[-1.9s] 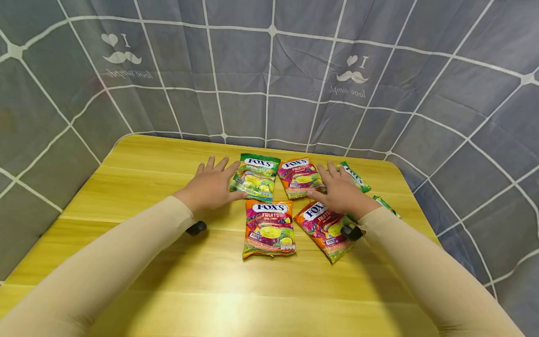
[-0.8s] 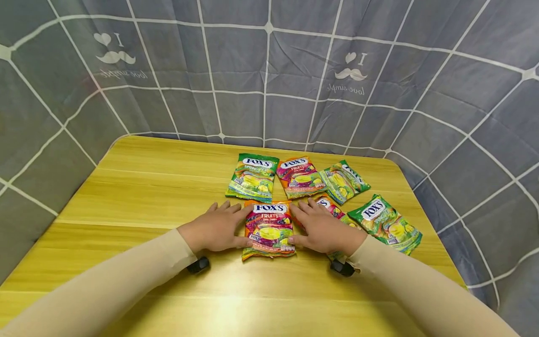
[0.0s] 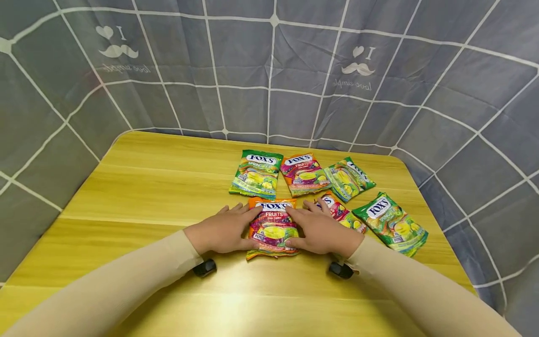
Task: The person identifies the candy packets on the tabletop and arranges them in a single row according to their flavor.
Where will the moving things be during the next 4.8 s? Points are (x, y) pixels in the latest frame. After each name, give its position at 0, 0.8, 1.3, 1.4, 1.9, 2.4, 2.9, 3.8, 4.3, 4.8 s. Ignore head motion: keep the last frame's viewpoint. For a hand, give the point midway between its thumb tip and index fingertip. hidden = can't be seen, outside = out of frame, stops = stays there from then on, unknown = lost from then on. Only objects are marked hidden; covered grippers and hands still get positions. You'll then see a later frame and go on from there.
orange Fox's Fruits candy packet: (272, 227) (227, 216) (170, 203) (161, 200) (134, 186) (133, 181) stops
orange Fox's Fruits candy packet: (338, 211) (338, 211) (338, 211) (338, 211) (338, 211) (338, 211) (338, 211) (338, 211) (343, 223) (342, 222)
left hand: (258, 227) (216, 212) (153, 198) (147, 195) (120, 182) (115, 178) (116, 175) (268, 184) (313, 228) (316, 233)
right hand: (282, 225) (240, 219) (179, 204) (170, 199) (144, 187) (140, 185) (149, 184) (298, 174) (339, 209) (340, 212)

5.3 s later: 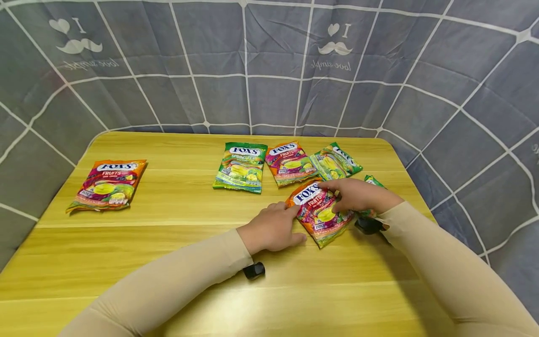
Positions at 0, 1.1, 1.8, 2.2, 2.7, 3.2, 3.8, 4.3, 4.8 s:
orange Fox's Fruits candy packet: (319, 212) (285, 192) (208, 180) (183, 190) (174, 186) (169, 182) stops
left hand: (300, 221) (271, 183) (194, 170) (173, 181) (161, 179) (157, 175) stops
right hand: (322, 197) (297, 184) (220, 174) (194, 188) (182, 185) (177, 183) stops

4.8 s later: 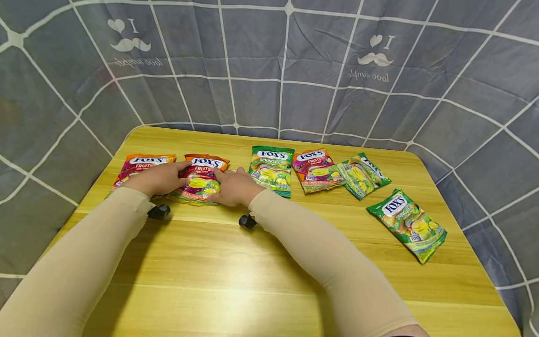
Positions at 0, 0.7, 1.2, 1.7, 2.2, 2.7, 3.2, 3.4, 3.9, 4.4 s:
orange Fox's Fruits candy packet: (317, 170) (317, 170) (317, 170) (317, 170) (317, 170) (326, 173) (325, 173) (326, 171) (324, 158) (269, 165)
left hand: (187, 173) (188, 173) (187, 173) (215, 163) (292, 175) (310, 179) (310, 179) (312, 177) (305, 161) (253, 161)
right hand: (207, 183) (207, 183) (207, 185) (259, 171) (328, 167) (330, 168) (327, 168) (327, 167) (324, 153) (271, 162)

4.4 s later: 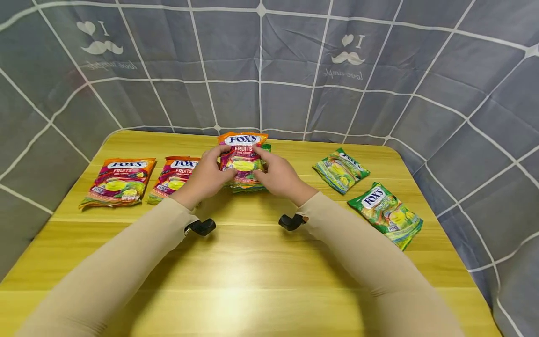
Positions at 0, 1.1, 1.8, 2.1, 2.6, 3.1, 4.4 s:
orange Fox's Fruits candy packet: (242, 159) (242, 176) (244, 183) (240, 183) (241, 183) (242, 183) hidden
green Fox's candy packet: (259, 168) (275, 157) (284, 156) stops
left hand: (232, 157) (232, 175) (232, 183) stops
right hand: (249, 158) (252, 171) (250, 184) stops

